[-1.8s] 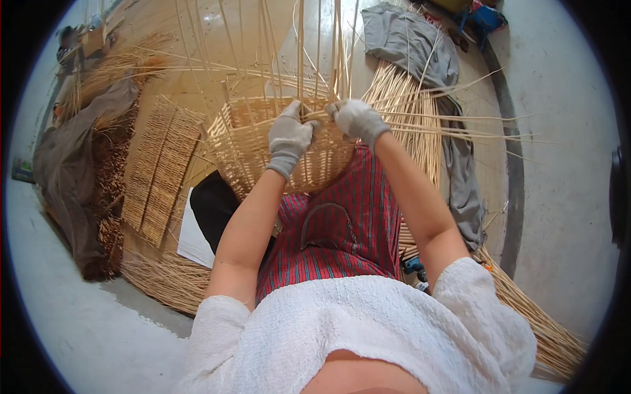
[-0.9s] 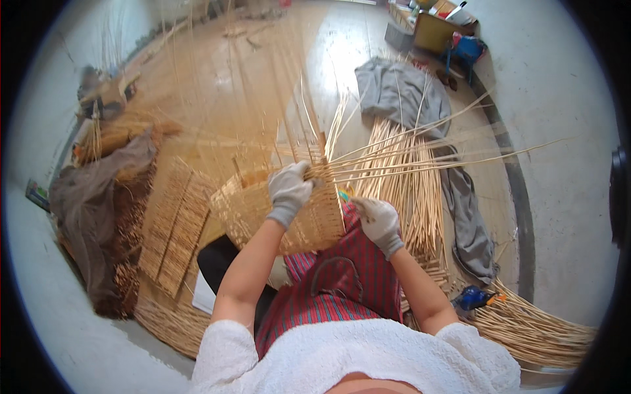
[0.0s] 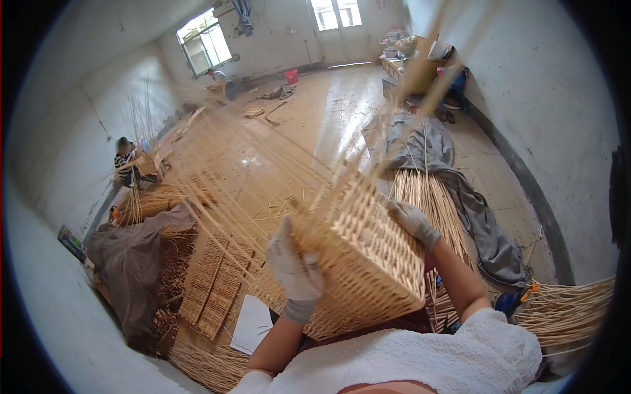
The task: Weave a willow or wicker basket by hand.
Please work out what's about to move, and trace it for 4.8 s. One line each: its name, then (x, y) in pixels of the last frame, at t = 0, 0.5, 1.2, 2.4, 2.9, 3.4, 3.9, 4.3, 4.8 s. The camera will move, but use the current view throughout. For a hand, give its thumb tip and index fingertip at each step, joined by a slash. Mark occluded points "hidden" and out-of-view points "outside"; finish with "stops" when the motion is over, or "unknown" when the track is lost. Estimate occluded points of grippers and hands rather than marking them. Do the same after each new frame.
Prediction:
partly woven wicker basket: (350, 251) (361, 248) (312, 233) (315, 251) (304, 255) (309, 252) (308, 251) (316, 258) (314, 260)
left hand: (315, 250)/(285, 221) (424, 227)/(415, 184) (287, 242)/(270, 225) (311, 251)/(300, 232) (286, 275)/(271, 263) (255, 233)/(237, 229) (304, 246)/(283, 233) (310, 252)/(290, 239) (308, 256)/(309, 247)
right hand: (389, 206)/(388, 207) (436, 216)/(421, 216) (341, 210)/(347, 197) (322, 238)/(321, 215) (315, 252)/(310, 237) (323, 253)/(320, 250) (305, 223)/(304, 216) (271, 220)/(271, 216) (341, 242)/(341, 238)

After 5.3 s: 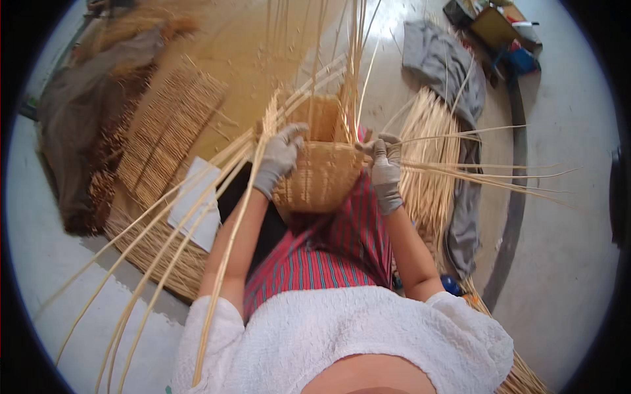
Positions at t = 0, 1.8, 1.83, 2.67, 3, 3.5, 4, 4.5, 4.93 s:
partly woven wicker basket: (317, 158) (295, 151) (295, 154) (311, 162) (310, 155) (305, 158) (303, 161) (307, 158) (302, 152)
left hand: (300, 147)/(306, 138) (240, 193)/(240, 179) (248, 188)/(242, 175) (283, 151)/(264, 141) (268, 171)/(253, 158) (314, 145)/(307, 155) (310, 162)/(306, 152) (259, 184)/(244, 169) (248, 182)/(240, 164)
right hand: (378, 141)/(379, 133) (368, 133)/(344, 146) (360, 138)/(344, 143) (286, 80)/(285, 56) (371, 158)/(372, 154) (363, 102)/(373, 86) (319, 147)/(321, 138) (263, 99)/(298, 102) (228, 90)/(254, 59)

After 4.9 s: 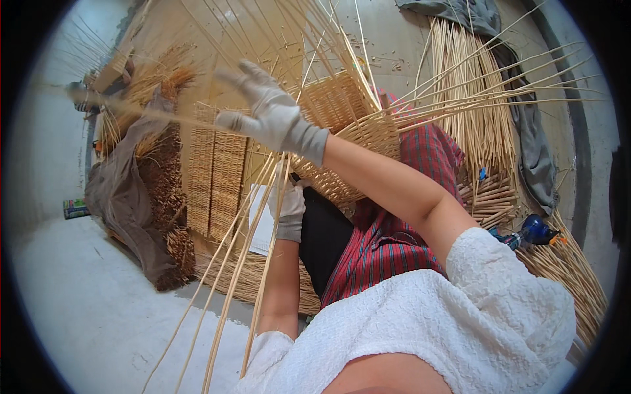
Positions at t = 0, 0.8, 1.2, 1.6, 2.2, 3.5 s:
left hand: (302, 182)/(287, 169) (312, 132)/(309, 131) (323, 131)/(325, 140) (340, 113)/(334, 109) (399, 130)/(385, 94) (293, 175)/(283, 170)
right hand: (223, 122)/(232, 80) (376, 108)/(370, 104) (307, 73)/(292, 43) (438, 112)/(435, 111) (449, 65)/(444, 62) (365, 96)/(378, 95)

